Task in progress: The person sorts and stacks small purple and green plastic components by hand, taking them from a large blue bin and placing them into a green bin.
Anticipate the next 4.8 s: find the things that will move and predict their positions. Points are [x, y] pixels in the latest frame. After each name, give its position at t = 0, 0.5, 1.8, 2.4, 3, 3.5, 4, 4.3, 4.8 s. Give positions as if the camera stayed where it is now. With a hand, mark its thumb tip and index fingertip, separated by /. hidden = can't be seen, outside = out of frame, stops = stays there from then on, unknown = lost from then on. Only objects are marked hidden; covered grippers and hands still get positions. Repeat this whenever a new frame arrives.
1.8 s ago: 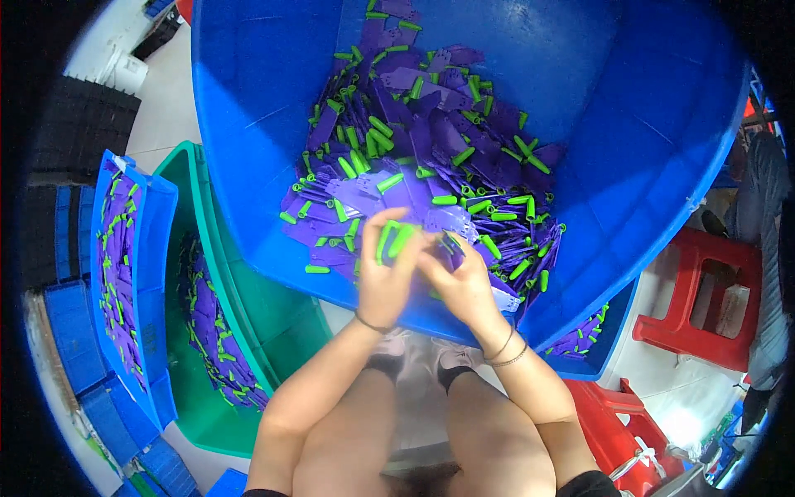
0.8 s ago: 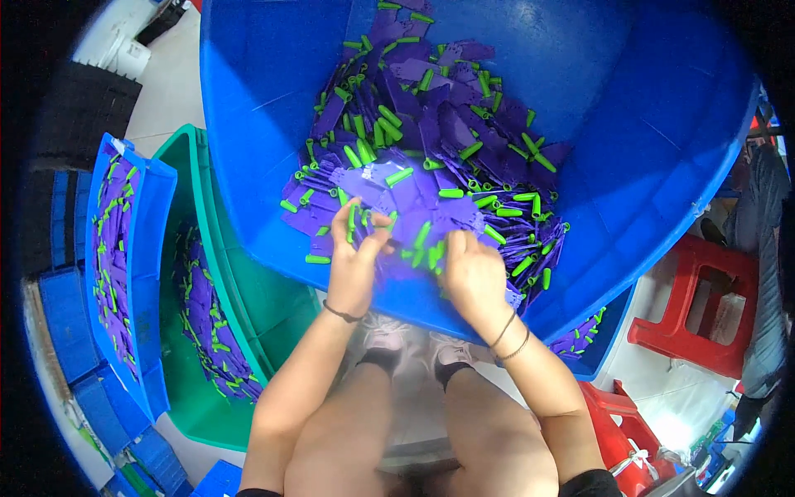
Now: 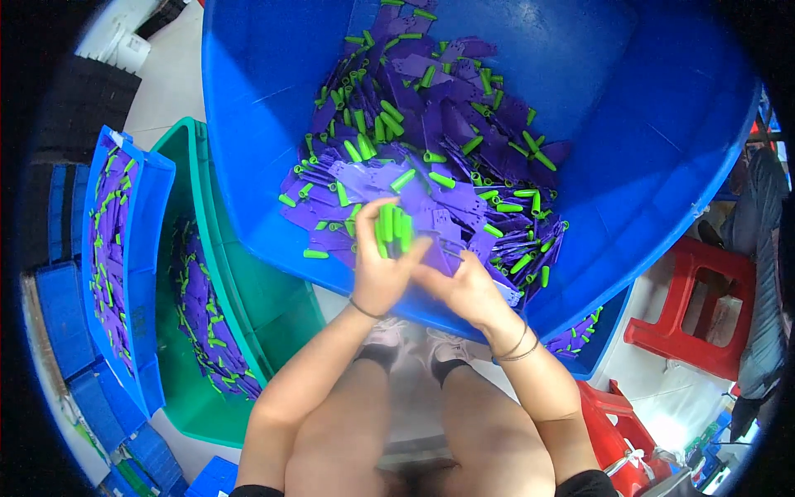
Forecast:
bunch of purple and green plastic pieces: [394, 230] [407, 225] [384, 213] [366, 202] [361, 202] [346, 197] [370, 198] [382, 166] [382, 176]
bunch of purple and green plastic pieces: [442, 256] [465, 261] [460, 229] [452, 191] [420, 226] [409, 207] [422, 217] [462, 178] [449, 174]
left hand: [421, 239]/[390, 204] [429, 279]/[424, 229] [416, 231]/[379, 186] [392, 216]/[349, 178] [394, 216]/[357, 177] [375, 206]/[336, 175] [400, 219]/[354, 171] [394, 197]/[373, 138] [409, 198]/[372, 144]
right hand: [414, 269]/[411, 255] [482, 273]/[472, 248] [442, 253]/[457, 224] [430, 214]/[443, 204] [392, 238]/[398, 228] [430, 220]/[441, 192] [393, 234]/[397, 222] [449, 195]/[450, 201] [421, 197]/[417, 190]

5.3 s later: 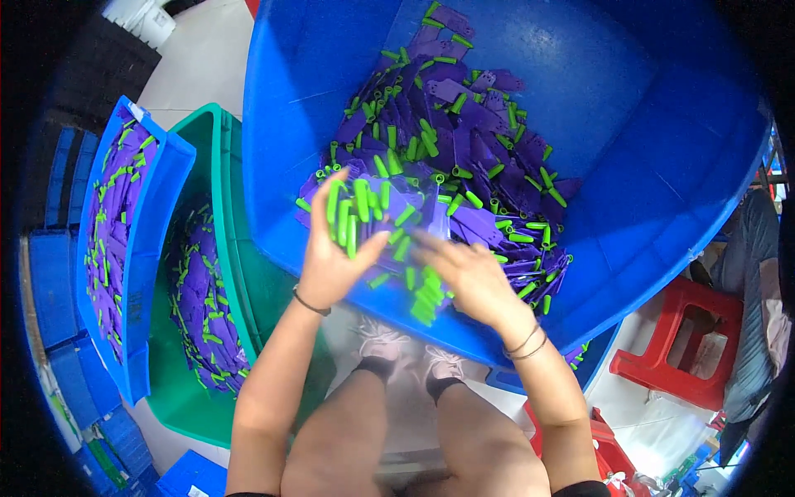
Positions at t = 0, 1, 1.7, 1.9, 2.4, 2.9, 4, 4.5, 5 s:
bunch of purple and green plastic pieces: [359, 211] [395, 216] [369, 204] [395, 218] [396, 210] [392, 214] [369, 197] [400, 214] [416, 228]
bunch of purple and green plastic pieces: [429, 286] [458, 251] [484, 247] [463, 267] [471, 232] [460, 238] [445, 234] [493, 245] [486, 278]
left hand: [385, 236]/[345, 178] [425, 250]/[365, 186] [400, 220]/[368, 187] [424, 241]/[403, 203] [416, 241]/[373, 189] [423, 245]/[377, 198] [399, 227]/[349, 185] [435, 252]/[378, 190] [435, 280]/[390, 209]
right hand: [450, 277]/[433, 252] [422, 263]/[426, 235] [501, 257]/[504, 228] [433, 269]/[444, 244] [494, 248]/[501, 234] [423, 254]/[425, 233] [450, 254]/[468, 238] [441, 249]/[448, 236] [442, 288]/[450, 257]

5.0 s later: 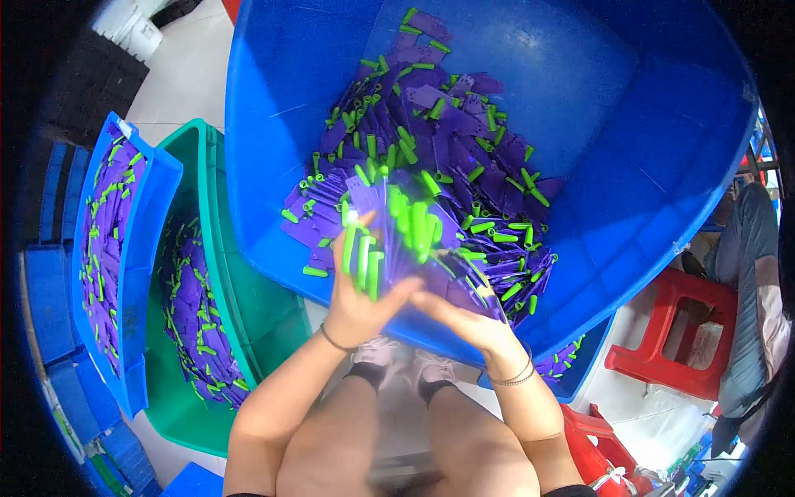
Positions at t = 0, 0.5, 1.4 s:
bunch of purple and green plastic pieces: [393, 239] [167, 332] hidden
bunch of purple and green plastic pieces: [463, 285] [605, 365] hidden
left hand: [414, 288]/[367, 221] [187, 340]/[154, 331] [412, 223]/[408, 214]
right hand: [420, 296]/[427, 266] [583, 367]/[599, 350] [455, 229]/[453, 207]

